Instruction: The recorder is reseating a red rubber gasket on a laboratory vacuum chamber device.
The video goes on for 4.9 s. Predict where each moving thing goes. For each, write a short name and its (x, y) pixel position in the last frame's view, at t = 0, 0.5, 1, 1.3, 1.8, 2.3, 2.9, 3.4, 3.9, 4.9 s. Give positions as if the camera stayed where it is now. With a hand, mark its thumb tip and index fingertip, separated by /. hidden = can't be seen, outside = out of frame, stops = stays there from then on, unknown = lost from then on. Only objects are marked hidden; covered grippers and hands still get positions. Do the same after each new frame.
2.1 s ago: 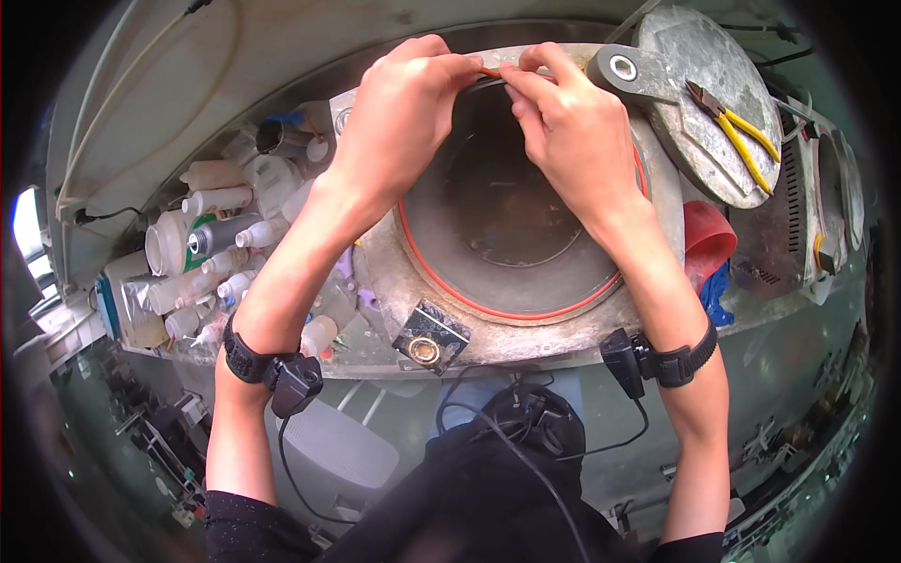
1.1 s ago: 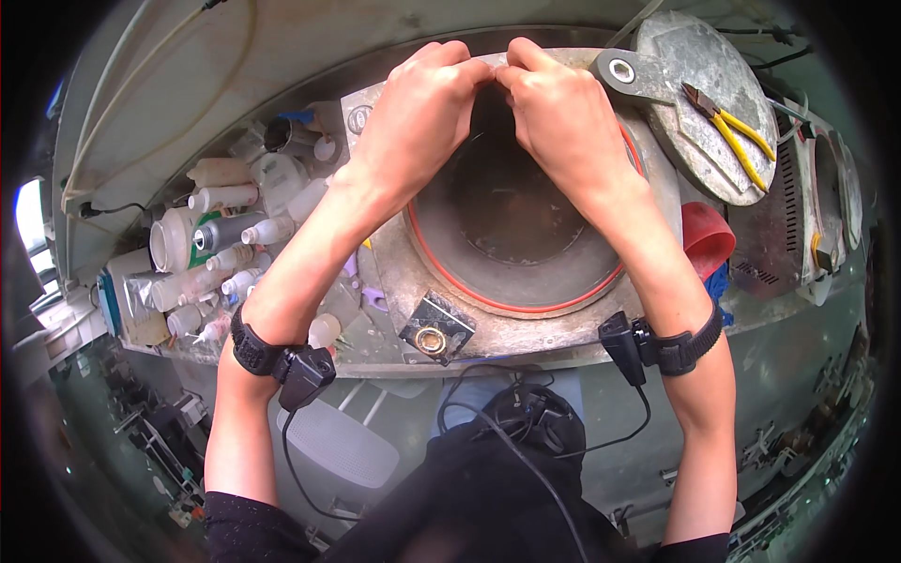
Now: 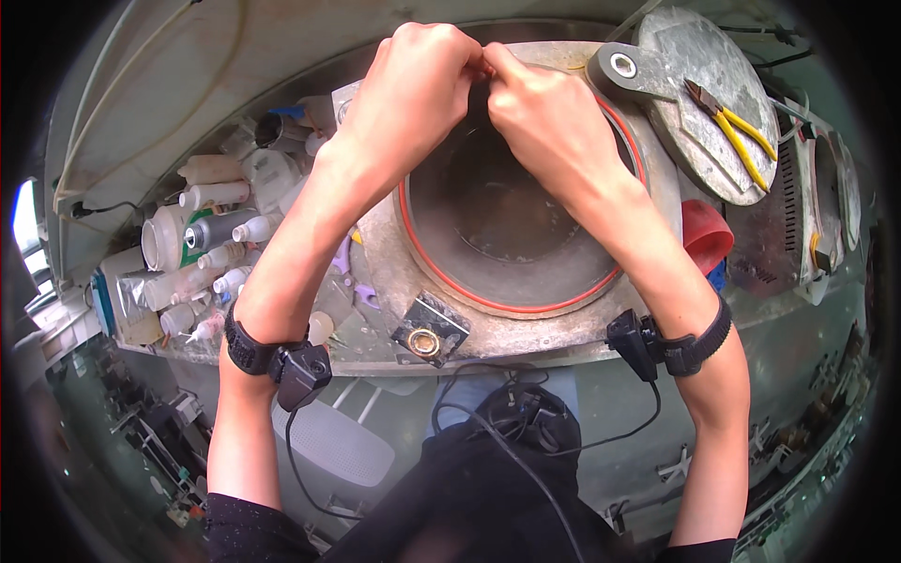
left hand: (461, 68)/(475, 59) (481, 72)/(484, 49) (492, 65)/(490, 50) (503, 67)/(506, 55) (505, 63)/(505, 48) (507, 62)/(508, 46) (487, 65)/(491, 46) (488, 73)/(491, 61) (472, 68)/(482, 51) (451, 86)/(466, 53)
right hand: (509, 101)/(509, 96) (554, 116)/(547, 91) (642, 177)/(643, 159) (634, 175)/(638, 152) (636, 174)/(639, 152) (569, 105)/(566, 84) (526, 70)/(537, 62) (531, 71)/(526, 54) (524, 75)/(522, 68) (521, 110)/(507, 67)

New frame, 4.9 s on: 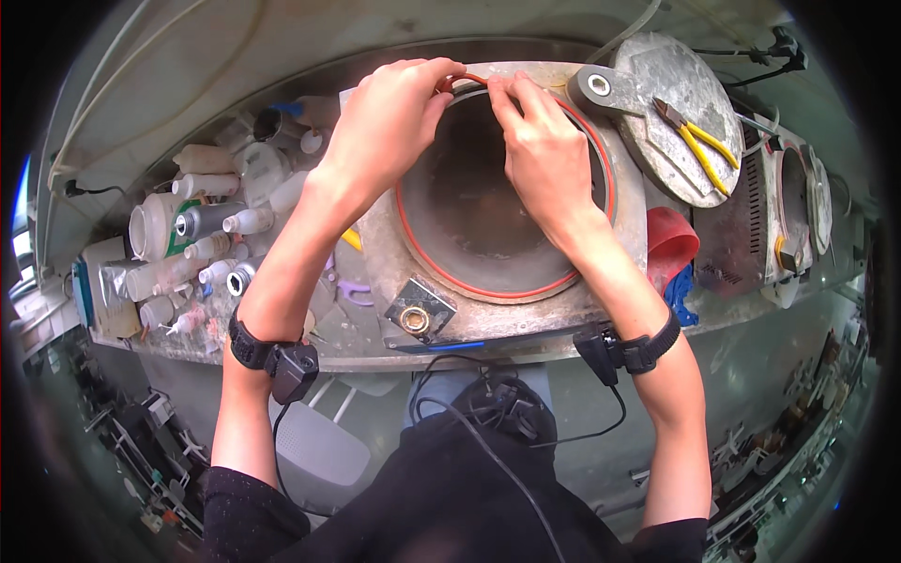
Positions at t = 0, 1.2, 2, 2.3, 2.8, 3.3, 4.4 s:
left hand: (447, 95)/(463, 66) (443, 101)/(450, 84) (425, 115)/(445, 99) (424, 115)/(435, 99) (407, 117)/(437, 107) (412, 114)/(428, 105) (407, 116)/(425, 106)
right hand: (507, 120)/(498, 81) (486, 128)/(474, 83) (486, 137)/(459, 86) (486, 140)/(457, 87) (478, 143)/(454, 87) (480, 145)/(449, 91) (477, 148)/(442, 96)

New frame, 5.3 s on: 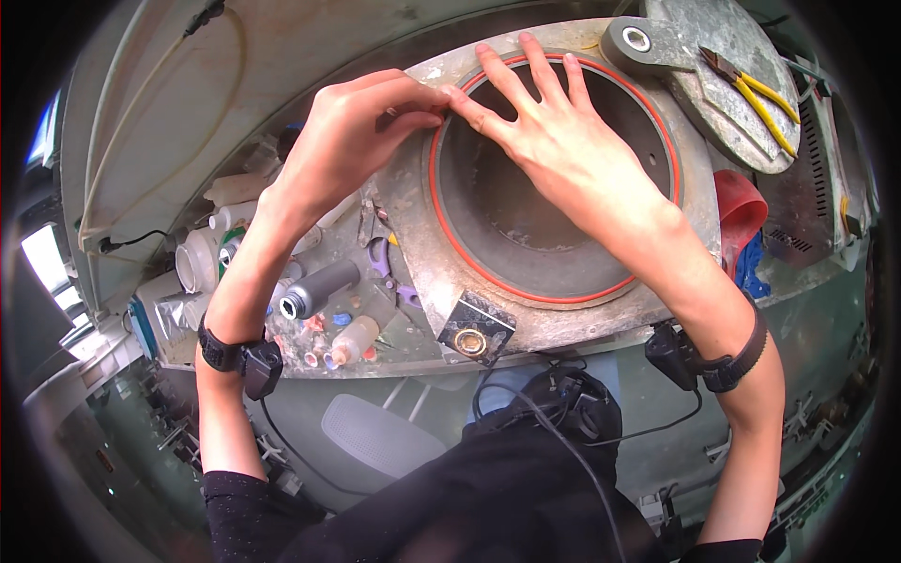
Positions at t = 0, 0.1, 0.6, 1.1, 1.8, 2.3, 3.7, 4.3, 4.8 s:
left hand: (423, 119)/(442, 101) (422, 121)/(438, 102) (419, 127)/(444, 109) (428, 128)/(428, 114) (423, 123)/(431, 113) (418, 123)/(435, 110) (415, 134)/(434, 114) (419, 142)/(435, 116) (415, 145)/(423, 118)
right hand: (524, 135)/(456, 86) (521, 135)/(455, 86) (521, 138)/(455, 91) (523, 138)/(448, 92) (542, 136)/(446, 97) (524, 141)/(451, 94) (542, 137)/(444, 96) (523, 141)/(446, 97) (540, 138)/(436, 111)

